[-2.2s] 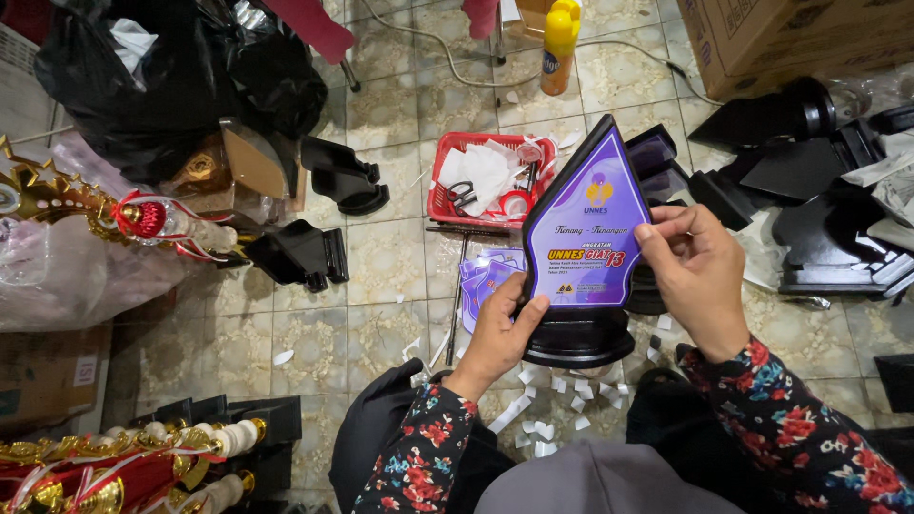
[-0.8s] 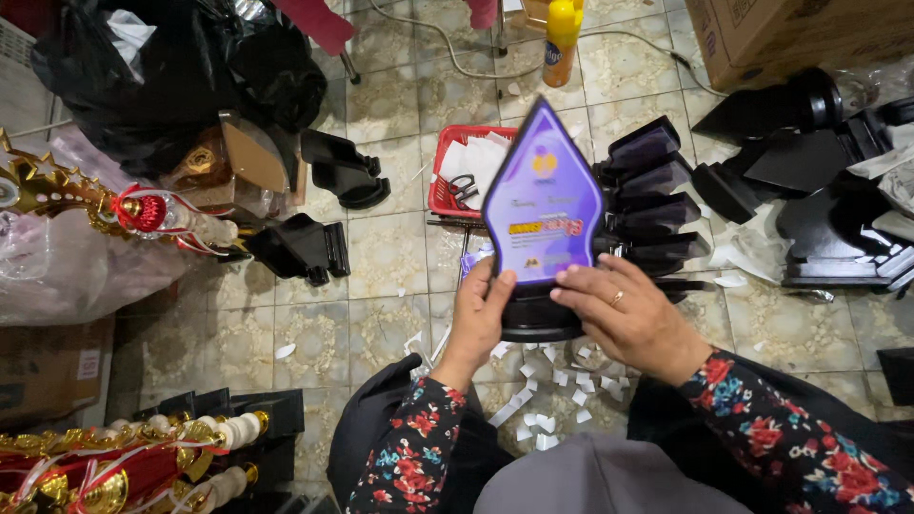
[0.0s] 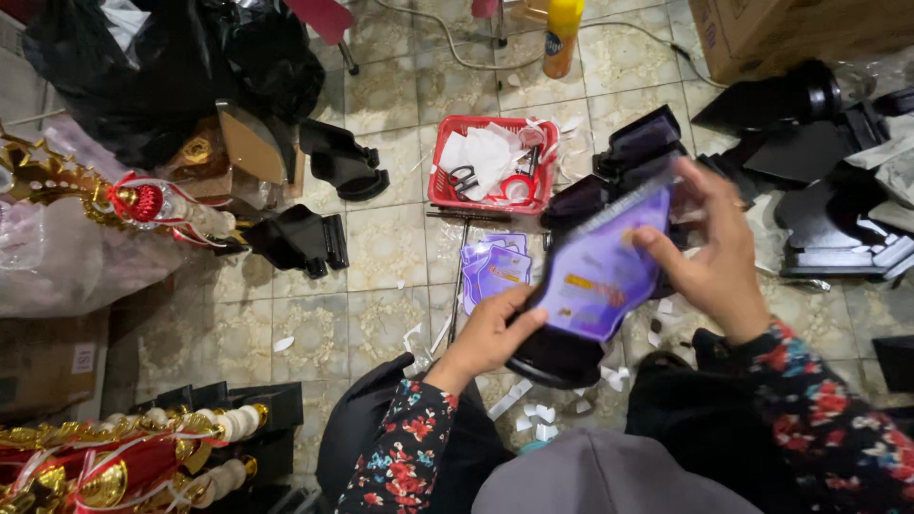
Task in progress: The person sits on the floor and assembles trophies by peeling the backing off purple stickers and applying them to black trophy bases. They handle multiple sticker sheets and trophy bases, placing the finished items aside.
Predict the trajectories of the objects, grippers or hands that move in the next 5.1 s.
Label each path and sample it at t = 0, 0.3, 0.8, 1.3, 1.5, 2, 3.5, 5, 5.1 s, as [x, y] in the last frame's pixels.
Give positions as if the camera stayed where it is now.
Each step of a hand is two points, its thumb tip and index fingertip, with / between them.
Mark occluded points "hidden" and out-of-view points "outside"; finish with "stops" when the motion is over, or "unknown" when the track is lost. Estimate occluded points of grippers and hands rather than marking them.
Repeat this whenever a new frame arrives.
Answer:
black trophy plaque with purple label: [593, 283] [596, 346] [599, 339] [551, 298] [563, 301] [581, 301] [584, 294] stops
purple sticker with white backing: [498, 274] [498, 274] [498, 274] [498, 274] [498, 274] [498, 274] [501, 282] [497, 256] [508, 250]
left hand: [543, 313]/[551, 302] [552, 360]/[543, 357] [504, 335]/[508, 312] [495, 333]/[498, 310] [494, 333]/[497, 311] [495, 335]/[498, 312] [475, 354]/[475, 327] [490, 284]/[493, 289] [497, 279]/[497, 282]
right hand: [642, 230]/[677, 161] [649, 292]/[631, 294] [606, 334]/[602, 315] [575, 301]/[570, 282] [595, 303]/[590, 285] [595, 304]/[587, 288] [511, 301]/[511, 267] [536, 352]/[535, 344] [553, 339]/[552, 337]

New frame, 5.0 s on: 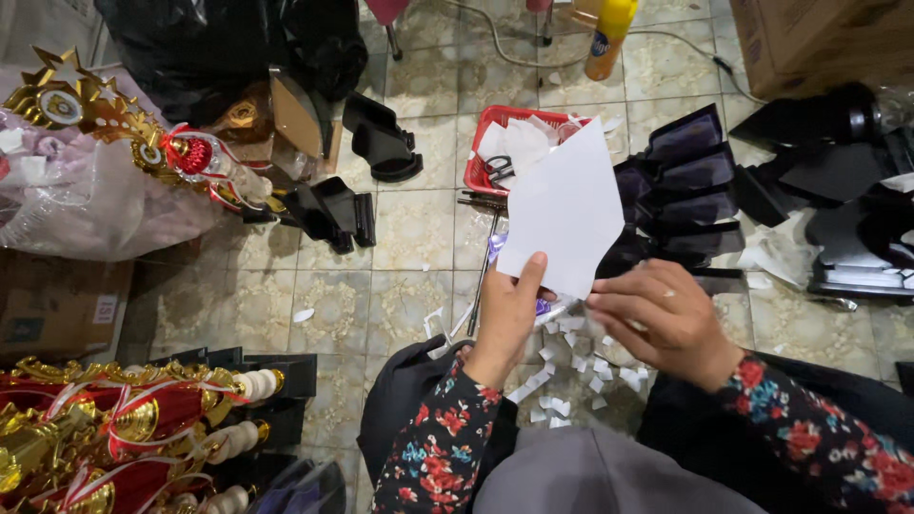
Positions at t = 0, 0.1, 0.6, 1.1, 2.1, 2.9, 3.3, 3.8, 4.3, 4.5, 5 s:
purple sticker with white backing: [563, 214] [568, 217] [588, 227] [584, 230] [588, 230] [601, 191] [595, 205] [604, 193] [593, 208] [590, 225] [587, 212]
left hand: [541, 250]/[542, 258] [548, 247]/[545, 252] [561, 260]/[565, 266] [558, 264]/[563, 267] [560, 256]/[556, 252] [574, 263]/[573, 251] [580, 279]/[550, 224] [578, 276]/[545, 221] [578, 262]/[563, 225] [554, 265]/[547, 233] [554, 259]/[536, 235]
right hand: [590, 312]/[589, 305] [605, 303]/[606, 300] [594, 293]/[584, 288] [589, 299]/[589, 294] [597, 293]/[598, 270] [595, 284]/[603, 271] [595, 279]/[599, 266] [594, 270]/[600, 265] [588, 282]/[599, 287] [584, 292]/[592, 294] [588, 282]/[592, 272]

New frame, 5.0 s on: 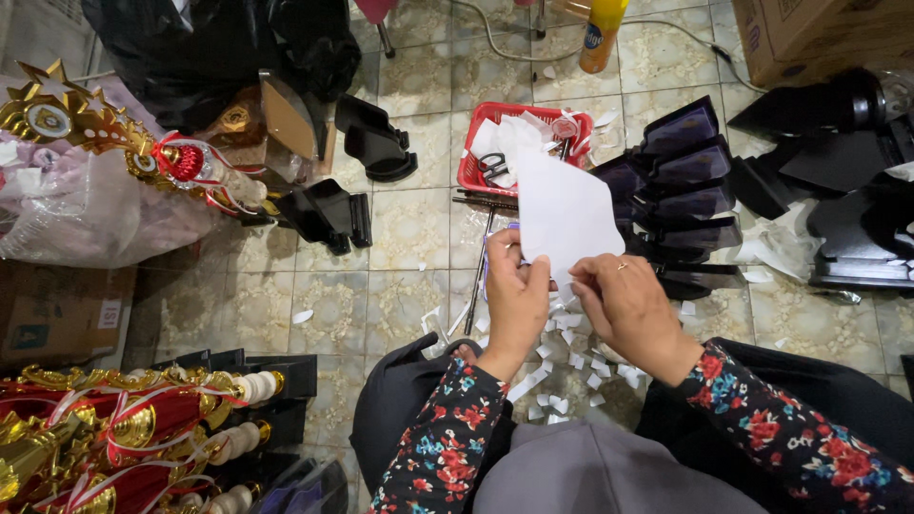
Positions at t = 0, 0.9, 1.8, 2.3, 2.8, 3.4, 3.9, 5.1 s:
purple sticker with white backing: [564, 217] [544, 206] [588, 238] [588, 236] [602, 230] [603, 230] [607, 228] [583, 241]
left hand: [541, 261]/[522, 237] [507, 229]/[508, 226] [573, 272]/[579, 270] [576, 274]/[582, 272] [581, 273]/[587, 271] [582, 273]/[588, 269] [582, 275]/[588, 270] [532, 245]/[524, 210]
right hand: [575, 284]/[579, 274] [573, 306]/[577, 285] [580, 281]/[591, 258] [582, 280]/[593, 257] [582, 284]/[590, 262] [590, 274]/[596, 258] [595, 260]/[607, 262] [579, 308]/[576, 296]

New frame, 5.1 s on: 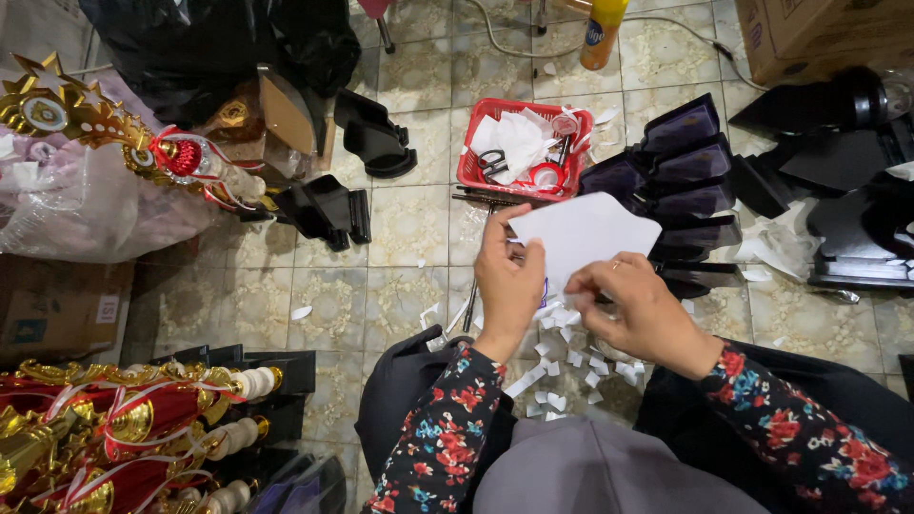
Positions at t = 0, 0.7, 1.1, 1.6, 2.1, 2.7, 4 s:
purple sticker with white backing: [583, 238] [634, 197] [630, 202] [648, 192] [632, 182] [649, 180] [637, 199]
left hand: [532, 243]/[524, 208] [567, 246]/[566, 232] [576, 255]/[585, 241] [580, 257]/[591, 241] [585, 257]/[595, 245] [586, 251]/[594, 240] [578, 248]/[589, 235]
right hand: [578, 306]/[575, 294] [589, 270]/[604, 273] [591, 260]/[607, 246] [595, 261]/[606, 249] [599, 257]/[611, 240] [603, 245]/[608, 242] [600, 249]/[614, 229]

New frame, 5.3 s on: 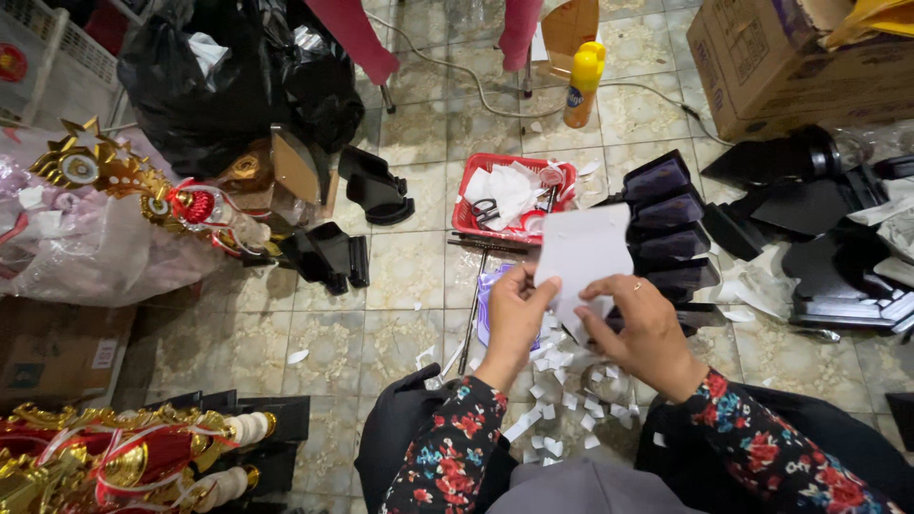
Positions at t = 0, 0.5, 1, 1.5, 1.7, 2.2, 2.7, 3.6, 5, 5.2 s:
purple sticker with white backing: [583, 260] [595, 255] [592, 256] [594, 251] [595, 249] [596, 252] [599, 250] [598, 249] [590, 216] [572, 228]
left hand: [557, 280]/[552, 273] [564, 289]/[573, 289] [564, 288]/[573, 291] [558, 287]/[568, 286] [557, 286]/[567, 284] [562, 292]/[571, 290] [560, 284]/[569, 279] [558, 283]/[569, 282] [499, 267]/[511, 242] [531, 274]/[527, 265]
right hand: [579, 310]/[587, 301] [575, 297]/[586, 281] [576, 297]/[585, 284] [572, 292]/[582, 274] [573, 295]/[571, 286] [574, 298]/[584, 282] [585, 283]/[591, 277] [577, 293]/[581, 294] [612, 273]/[623, 272] [608, 274]/[620, 277]

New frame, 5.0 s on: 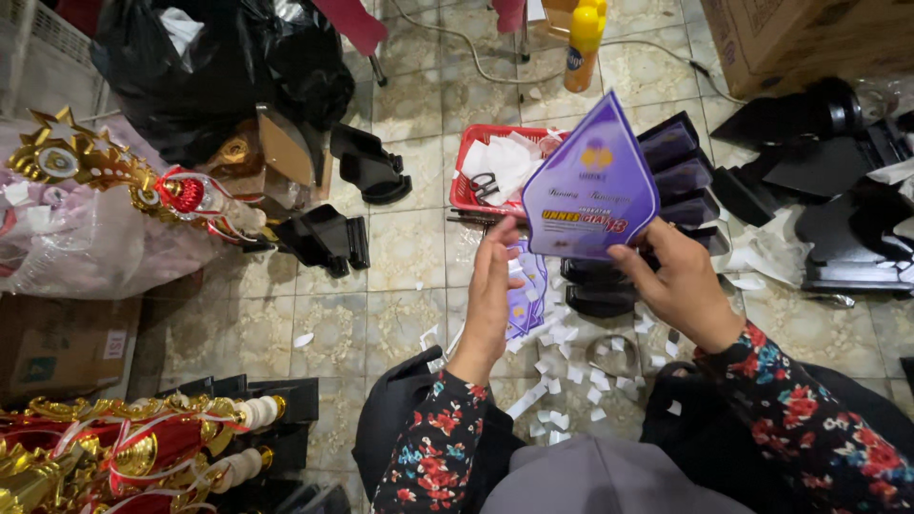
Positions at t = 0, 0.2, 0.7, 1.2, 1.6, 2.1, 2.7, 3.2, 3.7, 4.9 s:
purple sticker with white backing: [591, 188] [573, 202] [565, 210] [539, 204] [541, 213] [556, 218] [548, 210] [592, 224] [577, 219] [634, 202]
left hand: [495, 248]/[509, 220] [530, 252]/[526, 243] [522, 252]/[514, 237] [507, 246]/[496, 235] [513, 250]/[505, 240] [525, 254]/[518, 243] [513, 249]/[507, 238] [549, 258]/[542, 242] [540, 253]/[534, 243] [478, 259]/[445, 235]
right hand: [616, 248]/[627, 246] [611, 249]/[624, 251] [623, 249]/[628, 188] [600, 261]/[601, 256] [606, 260]/[604, 257] [620, 259]/[613, 259] [638, 241]/[640, 221] [646, 231]/[657, 203] [636, 281]/[645, 255] [693, 212]/[702, 209]

